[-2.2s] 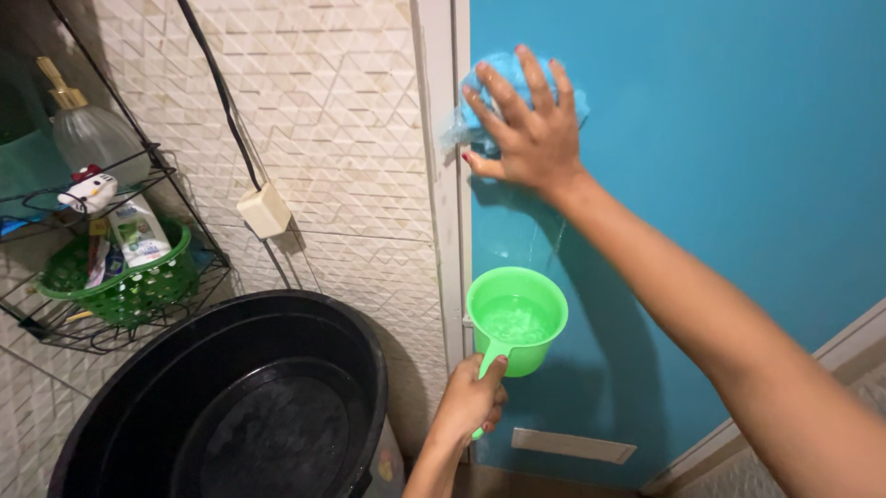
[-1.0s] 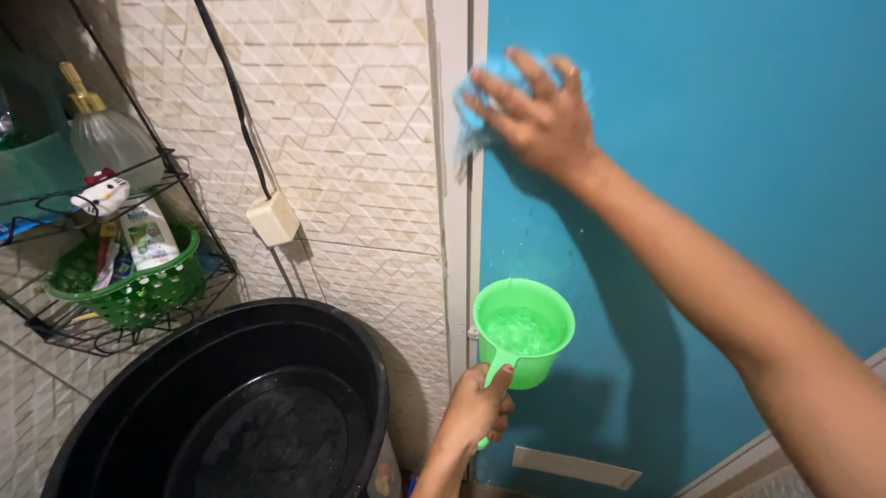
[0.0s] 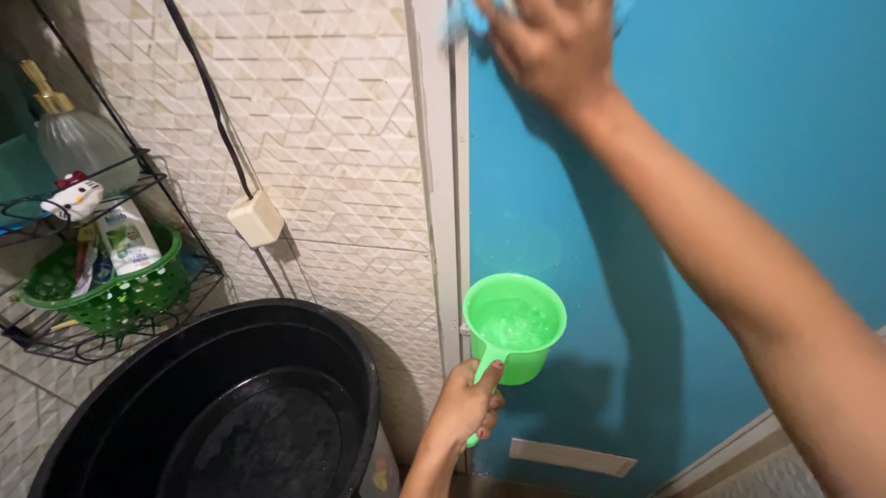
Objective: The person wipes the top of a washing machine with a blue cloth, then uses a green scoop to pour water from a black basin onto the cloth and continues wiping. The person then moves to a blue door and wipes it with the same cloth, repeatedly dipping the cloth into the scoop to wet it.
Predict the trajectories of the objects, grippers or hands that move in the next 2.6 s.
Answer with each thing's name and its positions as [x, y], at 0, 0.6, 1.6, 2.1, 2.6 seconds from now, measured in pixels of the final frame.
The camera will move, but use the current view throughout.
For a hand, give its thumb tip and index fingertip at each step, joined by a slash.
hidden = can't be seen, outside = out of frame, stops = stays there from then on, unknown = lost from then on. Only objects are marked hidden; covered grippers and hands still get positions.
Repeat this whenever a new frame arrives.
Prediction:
blue cloth: [526, 11] [533, 214] [636, 22] outside outside
left hand: [500, 361]/[502, 378] [502, 357]/[505, 372] [511, 369]/[511, 382] [511, 370]/[512, 385] [507, 377]/[507, 388]
right hand: [510, 56]/[485, 25] [518, 238]/[494, 223] [630, 39]/[615, 12] unknown

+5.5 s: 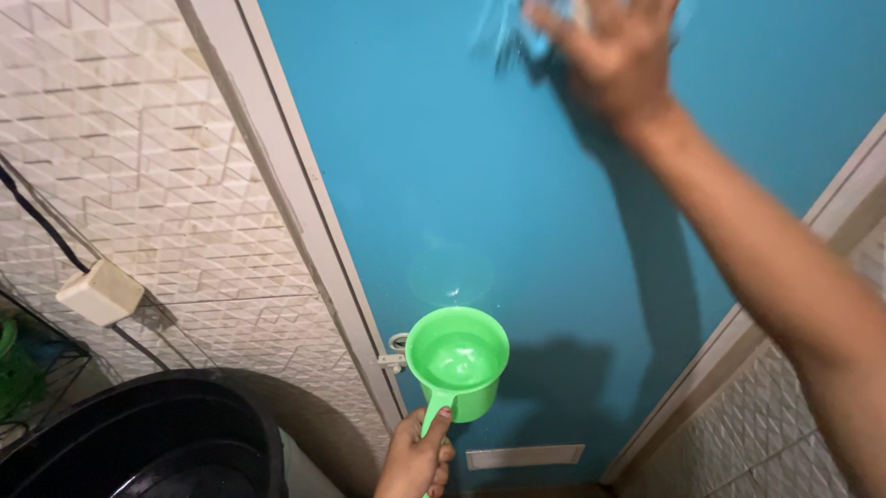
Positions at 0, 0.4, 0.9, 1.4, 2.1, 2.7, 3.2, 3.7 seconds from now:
blue cloth: [554, 21] [534, 246] [535, 295] [544, 284] [658, 25] [658, 16] [658, 8] [620, 188]
green plastic scoop: [457, 361] [457, 362] [457, 361] [459, 360] [462, 358] [469, 357] [487, 360] [500, 354]
left hand: [447, 409]/[449, 425] [447, 409]/[451, 422] [446, 407]/[452, 417] [448, 405]/[451, 416] [453, 406]/[456, 420] [458, 403]/[463, 417] [475, 406]/[478, 421] [489, 402]/[494, 413]
right hand: [572, 54]/[533, 47] [519, 269]/[494, 264] [524, 314]/[504, 309] [528, 299]/[508, 293] [667, 43]/[643, 28] unknown

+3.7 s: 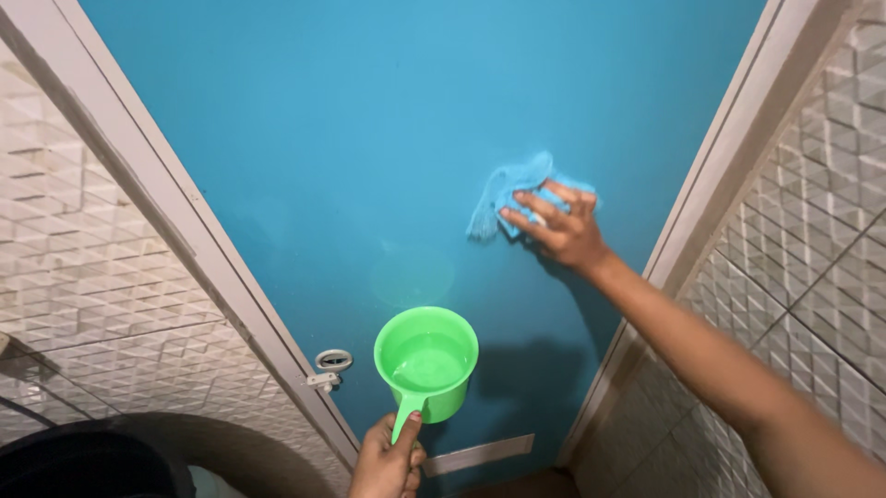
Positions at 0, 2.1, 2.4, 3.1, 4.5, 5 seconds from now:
blue cloth: [526, 194] outside [582, 54] [564, 207] [664, 53] hidden
green plastic scoop: [426, 362] [441, 341] [447, 338] [456, 336] [464, 339] [470, 343]
left hand: [416, 412]/[422, 423] [432, 388]/[439, 398] [437, 384]/[444, 396] [446, 380]/[453, 391] [451, 392]/[458, 403] [457, 394]/[466, 403]
right hand: [526, 222]/[503, 213] outside unknown

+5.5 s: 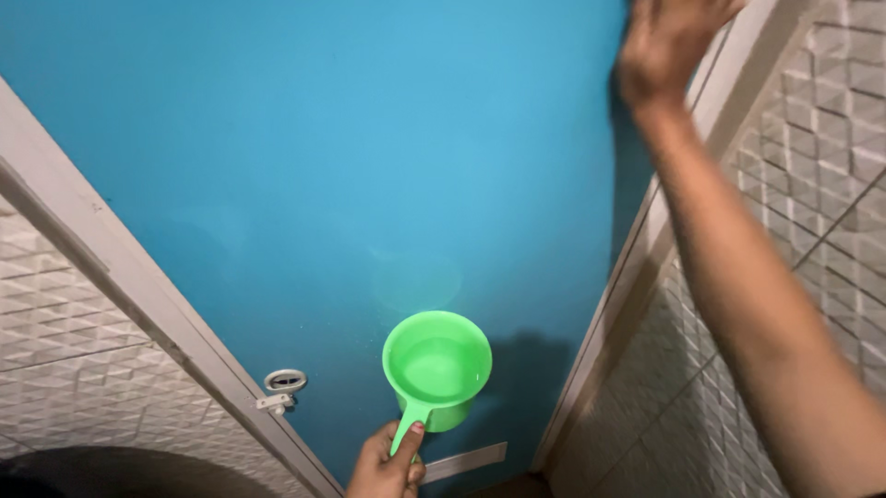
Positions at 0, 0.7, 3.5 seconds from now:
green plastic scoop: [436, 369] [420, 380] [360, 401]
left hand: [419, 424]/[426, 438] [405, 432]/[409, 442] [345, 461]/[349, 469]

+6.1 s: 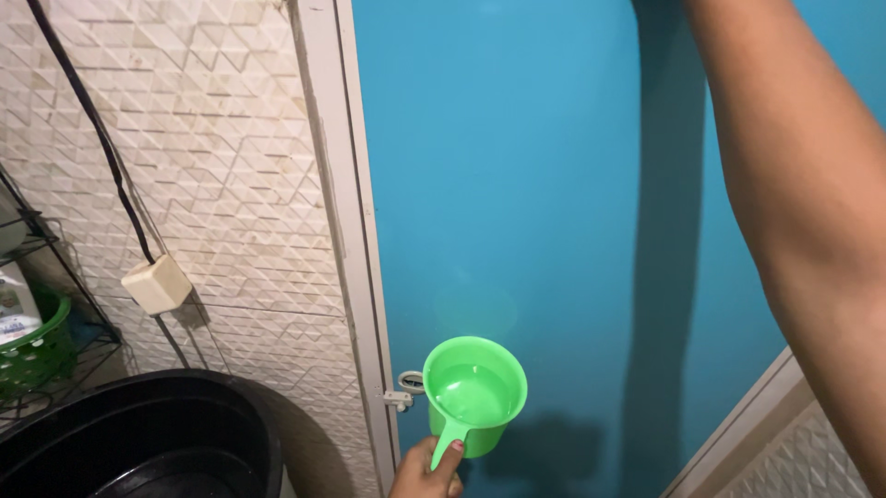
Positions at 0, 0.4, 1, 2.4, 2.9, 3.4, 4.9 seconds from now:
blue cloth: hidden hidden [437, 250] [427, 51] [442, 86] [456, 118] [424, 375]
green plastic scoop: [473, 394] [473, 391] [451, 383] [450, 389] [448, 395] [454, 402] outside
left hand: [459, 444]/[463, 454] [459, 441]/[461, 453] [441, 430]/[446, 443] [441, 444]/[442, 455] [439, 450]/[441, 461] [442, 455]/[443, 470] outside

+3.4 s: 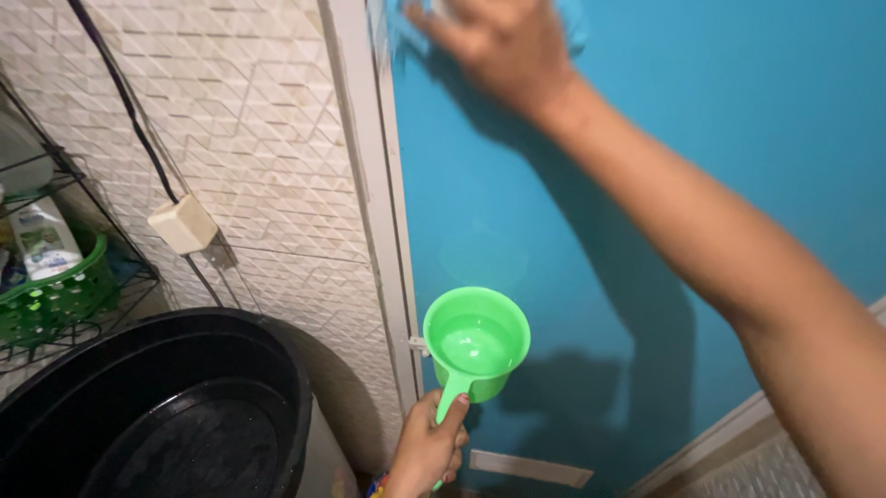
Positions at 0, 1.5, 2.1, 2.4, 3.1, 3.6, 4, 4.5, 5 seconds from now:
blue cloth: [485, 21] [445, 316] [504, 330] [542, 316] [681, 307] [682, 307] [573, 296] [442, 299] [442, 296]
green plastic scoop: [476, 344] [441, 434] [441, 428] [440, 427] [449, 425] [450, 429] [450, 434] [446, 438] [440, 437]
left hand: [464, 395]/[465, 408] outside outside outside [444, 494]/outside outside outside outside outside
right hand: [437, 34]/[416, 16] [433, 342]/[414, 330] [493, 349]/[468, 337] [538, 332]/[520, 319] [654, 328]/[679, 306] [642, 323]/[675, 301] [538, 316]/[550, 295] [446, 320]/[419, 295] [446, 313]/[427, 292]

